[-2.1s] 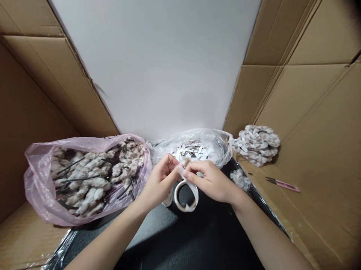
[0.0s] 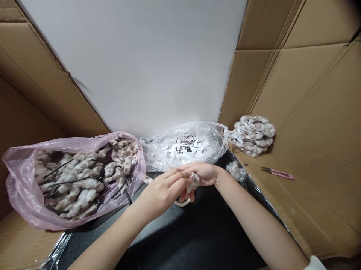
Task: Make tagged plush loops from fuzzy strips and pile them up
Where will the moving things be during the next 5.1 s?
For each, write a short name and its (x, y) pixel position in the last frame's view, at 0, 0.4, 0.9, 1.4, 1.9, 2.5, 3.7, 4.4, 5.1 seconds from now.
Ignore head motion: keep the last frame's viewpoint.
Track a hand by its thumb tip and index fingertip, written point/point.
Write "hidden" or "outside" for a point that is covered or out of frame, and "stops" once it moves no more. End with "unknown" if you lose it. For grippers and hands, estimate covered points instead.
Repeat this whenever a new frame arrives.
white and brown fuzzy strip: (183, 182) (185, 179) (185, 179) (171, 181) (171, 181) (168, 182) (169, 176) (179, 174) (179, 178)
white tag strip: hidden hidden (198, 187) (178, 157) (179, 157) (176, 166) (180, 173) (187, 175) hidden
left hand: (188, 186)/(193, 189) (188, 182)/(193, 185) (185, 177)/(191, 179) (182, 166)/(176, 161) (178, 164)/(180, 166) (176, 164)/(174, 176) (175, 168)/(172, 172) (182, 173)/(184, 173) (182, 175)/(182, 176)
right hand: (179, 177)/(172, 181) (182, 168)/(182, 152) (180, 165)/(184, 147) (177, 163)/(180, 147) (177, 161)/(184, 145) (177, 169)/(176, 154) (189, 166)/(187, 153) (180, 159)/(183, 165) (177, 171)/(185, 176)

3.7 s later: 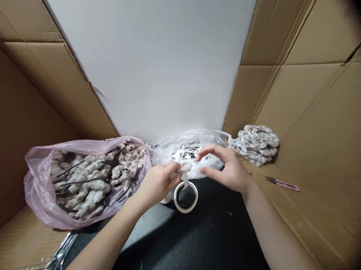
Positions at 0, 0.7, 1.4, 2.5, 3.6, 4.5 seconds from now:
white and brown fuzzy strip: (175, 180) (185, 179) (184, 183) (185, 178) (175, 187) (184, 179)
white tag strip: (186, 178) (192, 180) hidden (199, 182) (187, 172) (199, 185)
left hand: (181, 172)/(178, 176) (187, 178)/(190, 179) (188, 181)/(187, 182) (190, 174)/(188, 178) (183, 169)/(181, 171) (188, 182)/(190, 181)
right hand: (196, 171)/(195, 158) (186, 164)/(188, 170) (183, 176)/(190, 181) (183, 169)/(189, 168) (184, 177)/(190, 178) (188, 156)/(185, 168)

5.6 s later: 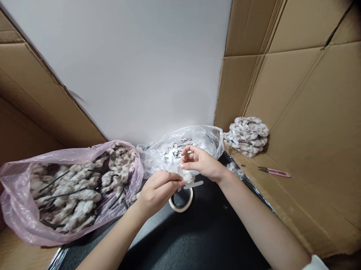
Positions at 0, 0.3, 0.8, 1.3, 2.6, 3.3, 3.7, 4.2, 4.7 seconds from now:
white and brown fuzzy strip: (179, 181) (178, 181) (176, 180) (163, 182) (157, 179) (158, 189) (157, 190) (161, 180) (161, 177)
white tag strip: (193, 184) (191, 185) (191, 184) (180, 183) (169, 176) (176, 177) (174, 175) (179, 178) (173, 174)
left hand: (181, 184)/(183, 187) (179, 184)/(182, 187) (174, 181)/(178, 183) (175, 178)/(173, 182) (172, 176)/(173, 171) (170, 170)/(172, 166) (172, 173)/(173, 170) (175, 176)/(173, 173) (173, 171)/(173, 167)
right hand: (178, 170)/(183, 157) (179, 167)/(184, 156) (178, 166)/(185, 155) (179, 172)/(184, 165) (179, 176)/(179, 180) (180, 173)/(172, 173) (180, 171)/(173, 177) (177, 168)/(178, 172) (174, 173)/(173, 177)

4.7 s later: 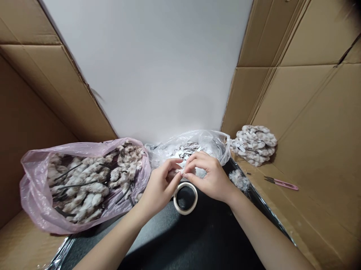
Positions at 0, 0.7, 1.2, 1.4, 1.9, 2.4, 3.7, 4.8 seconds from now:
white and brown fuzzy strip: (173, 176) (175, 180) (178, 181) (176, 183) (176, 180) (180, 180) (139, 173) (172, 191)
white tag strip: (184, 174) (184, 177) (187, 178) (190, 184) (189, 186) (196, 184) hidden hidden
left hand: (184, 172)/(183, 168) (180, 174)/(181, 185) (188, 179)/(185, 190) (187, 179)/(185, 189) (181, 181)/(175, 189) (187, 181)/(180, 188) (73, 136)/(83, 149) (173, 159)/(171, 163)
right hand: (185, 173)/(185, 177) (187, 179)/(185, 183) (193, 180)/(193, 179) (191, 176)/(185, 178) (182, 174)/(182, 174) (183, 170)/(186, 170) (169, 191)/(168, 186) (184, 169)/(195, 179)

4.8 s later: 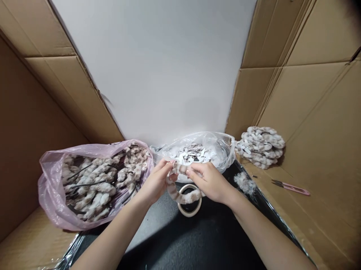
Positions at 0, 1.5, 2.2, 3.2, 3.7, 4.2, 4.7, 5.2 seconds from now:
white and brown fuzzy strip: (176, 192) (178, 195) (183, 195) (190, 198) (190, 195) (191, 197) (199, 202) (189, 180)
left hand: (177, 161)/(175, 165) (181, 173)/(176, 179) (175, 166)/(178, 178) (189, 192)/(193, 194) (184, 172)/(191, 177) (187, 170)/(188, 156) (191, 186)/(190, 194) (178, 162)/(174, 158)
right hand: (187, 171)/(198, 181) (179, 185)/(179, 179) (187, 176)/(188, 171) (191, 173)/(189, 175) (189, 169)/(187, 174) (191, 168)/(196, 177) (189, 174)/(197, 181) (192, 165)/(193, 167)

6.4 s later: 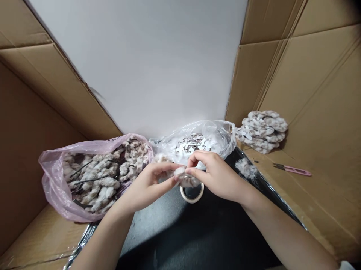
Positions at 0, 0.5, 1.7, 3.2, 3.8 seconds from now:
white and brown fuzzy strip: (180, 175) (175, 177) (174, 177) (171, 168) (173, 162)
white tag strip: (176, 178) (181, 175) (182, 174) (179, 171) (186, 168)
left hand: (183, 178)/(190, 170) (179, 177)/(176, 187) (179, 173)/(176, 185) (177, 166)/(165, 179) (182, 175)/(184, 175)
right hand: (188, 169)/(191, 173) (186, 173)/(189, 178) (188, 184)/(183, 189) (189, 177)/(177, 179) (192, 165)/(195, 154)

